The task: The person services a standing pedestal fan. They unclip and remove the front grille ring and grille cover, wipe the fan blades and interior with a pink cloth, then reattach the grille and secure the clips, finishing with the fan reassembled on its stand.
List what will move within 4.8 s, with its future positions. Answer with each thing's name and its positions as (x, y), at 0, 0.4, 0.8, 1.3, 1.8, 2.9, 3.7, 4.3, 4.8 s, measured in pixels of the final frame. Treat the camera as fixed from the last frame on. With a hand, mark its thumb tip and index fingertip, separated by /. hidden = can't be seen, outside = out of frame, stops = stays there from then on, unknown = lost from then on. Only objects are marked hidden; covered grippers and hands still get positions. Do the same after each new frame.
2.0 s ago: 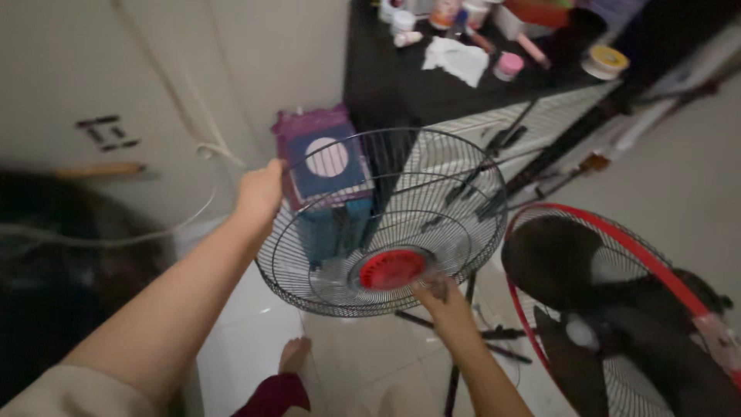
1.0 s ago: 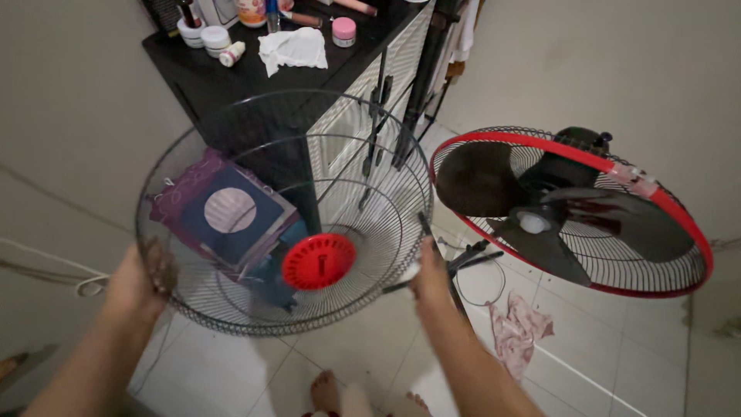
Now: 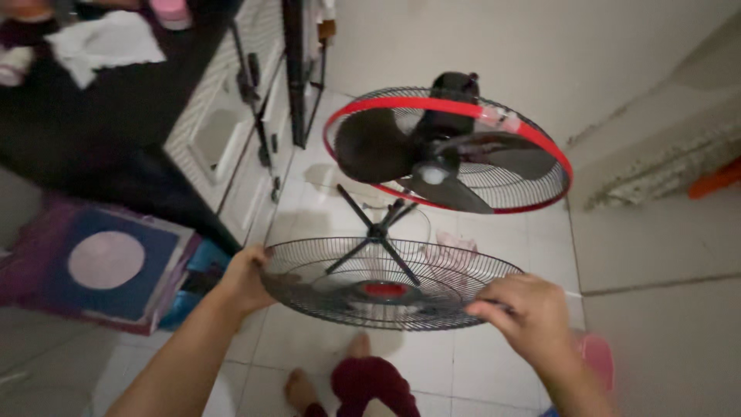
black wire front fan grille with red hub: (390, 285) (416, 265) (412, 241) (415, 234) (408, 222) (407, 218) (414, 206) (402, 216) (407, 246)
small black-handled screwdriver: (505, 309) (515, 318) (511, 286) hidden hidden hidden hidden hidden hidden
left hand: (266, 259)/(284, 249) (297, 224)/(326, 213) (301, 194)/(327, 199) (305, 189)/(329, 194) (307, 176)/(331, 186) (307, 169)/(328, 184) (309, 152)/(336, 171) (294, 164)/(315, 180) (290, 185)/(309, 204)
right hand: (464, 310)/(481, 303) (505, 327)/(511, 314) (505, 289)/(505, 274) (507, 274)/(513, 264) (505, 248)/(513, 242) (505, 240)/(511, 234) (511, 219)/(519, 213) (498, 238)/(507, 230) (494, 287)/(505, 274)

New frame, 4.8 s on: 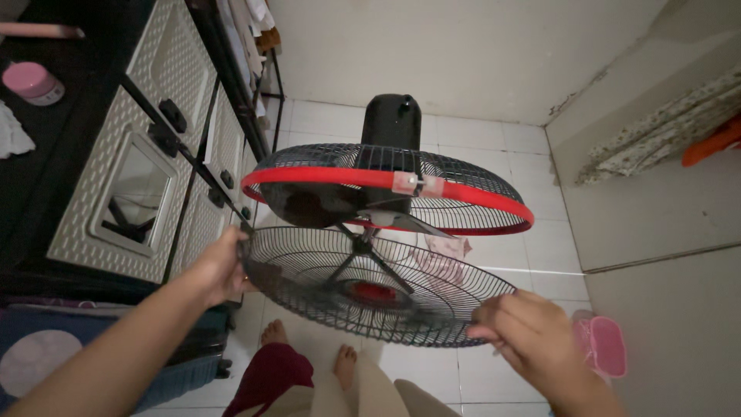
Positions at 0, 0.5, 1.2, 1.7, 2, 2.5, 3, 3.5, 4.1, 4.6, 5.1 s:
black wire front fan grille with red hub: (375, 288) (381, 282) (379, 279) (373, 269) (371, 265) (370, 261) (371, 252) (372, 239) (380, 229) (382, 224) (383, 216)
small black-handled screwdriver: hidden (511, 347) (506, 329) hidden hidden hidden hidden hidden (531, 267) (392, 310) (363, 284)
left hand: (245, 232)/(270, 247) (242, 231)/(271, 244) (242, 233)/(268, 242) (241, 219)/(263, 231) (242, 215)/(267, 229) (241, 208)/(269, 224) (242, 201)/(269, 216) (247, 194)/(281, 205) (243, 185)/(279, 197) (243, 183)/(278, 194) (246, 179)/(283, 191)
right hand: (470, 336)/(481, 322) (479, 333)/(490, 313) (477, 315)/(487, 300) (475, 296)/(482, 280) (471, 287)/(487, 275) (475, 279)/(488, 273) (475, 264)/(492, 257) (479, 240)/(491, 234) (509, 250)/(533, 245) (410, 262)/(390, 261) (407, 243)/(379, 240)

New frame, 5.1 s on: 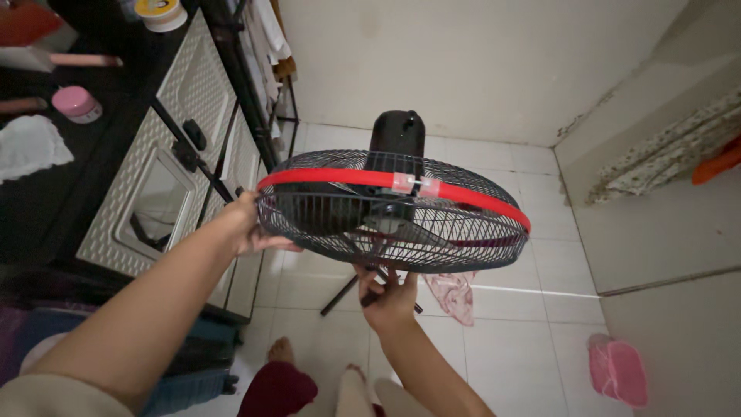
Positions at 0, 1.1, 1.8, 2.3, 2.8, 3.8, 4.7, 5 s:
black wire front fan grille with red hub: (390, 229) (399, 213) (402, 216) (402, 218) (403, 218) (393, 198) (384, 193) (384, 197)
small black-handled screwdriver: (370, 297) (385, 264) (386, 264) (385, 264) (385, 262) (374, 242) (363, 235) (363, 235)
left hand: (261, 193)/(295, 205) (269, 145)/(260, 142) (457, 168)/(454, 157) (452, 166)/(440, 160) (455, 173)/(447, 155) (464, 161)/(462, 146) (443, 155)/(446, 143) (443, 160)/(448, 150)
right hand: (413, 257)/(386, 253) (413, 239)/(382, 228) (416, 241)/(383, 231) (411, 241)/(387, 230) (410, 241)/(385, 230) (399, 217)/(385, 207) (390, 220)/(378, 213) (390, 223)/(376, 211)

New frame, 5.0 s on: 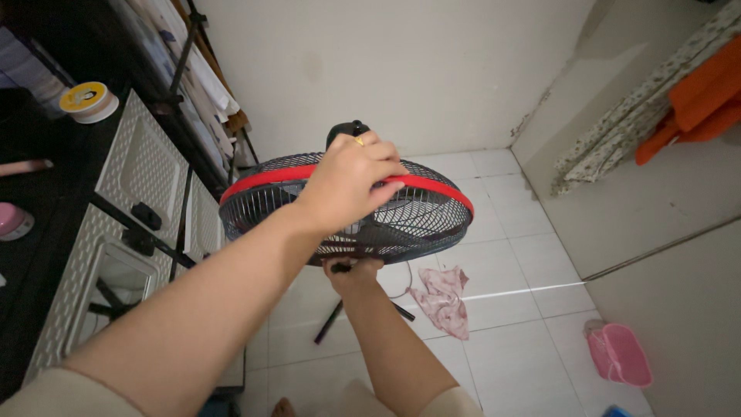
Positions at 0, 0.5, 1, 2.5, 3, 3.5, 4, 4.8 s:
black wire front fan grille with red hub: (353, 228) (357, 228) (357, 227) (363, 226) (369, 221) (379, 220) (384, 220) (398, 225)
small black-handled screwdriver: (343, 268) (350, 269) (350, 269) (352, 268) (362, 267) (370, 266) (378, 266) (390, 274)
left hand: (397, 188)/(400, 177) (393, 198)/(399, 167) (390, 185)/(382, 169) (359, 178)/(358, 167) (284, 198)/(277, 171) (287, 191)/(277, 176) (254, 209)/(262, 182) (259, 218)/(263, 204)
right hand: (367, 250)/(351, 241) (372, 240)/(354, 234) (371, 246)/(355, 241) (376, 240)/(352, 233) (385, 240)/(358, 233) (389, 242)/(364, 235) (396, 243)/(372, 237) (407, 248)/(379, 240)

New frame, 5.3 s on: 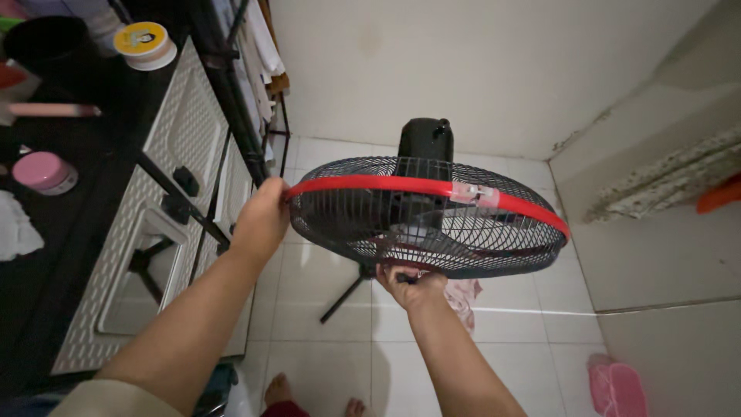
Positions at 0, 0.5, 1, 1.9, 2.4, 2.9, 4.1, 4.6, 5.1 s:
black wire front fan grille with red hub: (424, 232) (417, 237) (390, 237) (377, 230) (385, 232) stops
small black-handled screwdriver: (408, 279) (398, 284) (398, 310) (467, 267) (529, 229) (480, 195) (473, 189) (475, 191) (461, 193)
left hand: (285, 202)/(284, 193) (286, 182)/(292, 164) (405, 245)/(403, 170) (374, 226)/(373, 158) (390, 227)/(385, 160) (412, 192)/(406, 169) (408, 191)/(403, 171) (403, 187)/(403, 168) (405, 184)/(402, 169)
right hand: (430, 252)/(396, 244) (422, 245)/(395, 234) (407, 271)/(393, 270) (473, 267)/(490, 226) (537, 212)/(527, 186) (482, 204)/(492, 191) (480, 201)/(492, 178) (484, 199)/(491, 185) (488, 195)/(495, 197)

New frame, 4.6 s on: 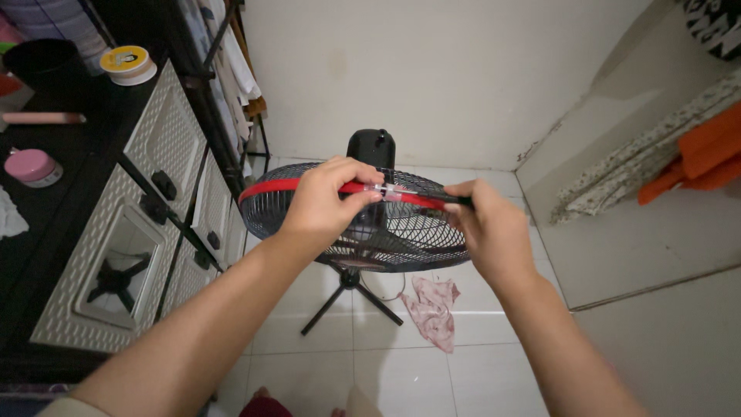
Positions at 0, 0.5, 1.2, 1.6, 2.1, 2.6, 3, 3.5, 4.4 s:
left hand: (375, 197)/(374, 180) (377, 195)/(374, 181) (376, 199)/(374, 185) (383, 201)/(377, 187) (377, 202)/(373, 185) (378, 205)/(374, 191) (379, 202)/(373, 188) (379, 200)/(372, 188) (406, 204)/(402, 197)
right hand: (449, 206)/(454, 193) (454, 202)/(461, 205) (453, 190)/(454, 205) (467, 188)/(478, 184) (462, 206)/(474, 193) (468, 185)/(474, 195) (467, 202)/(476, 201) (469, 210)/(477, 201) (464, 189)/(462, 234)

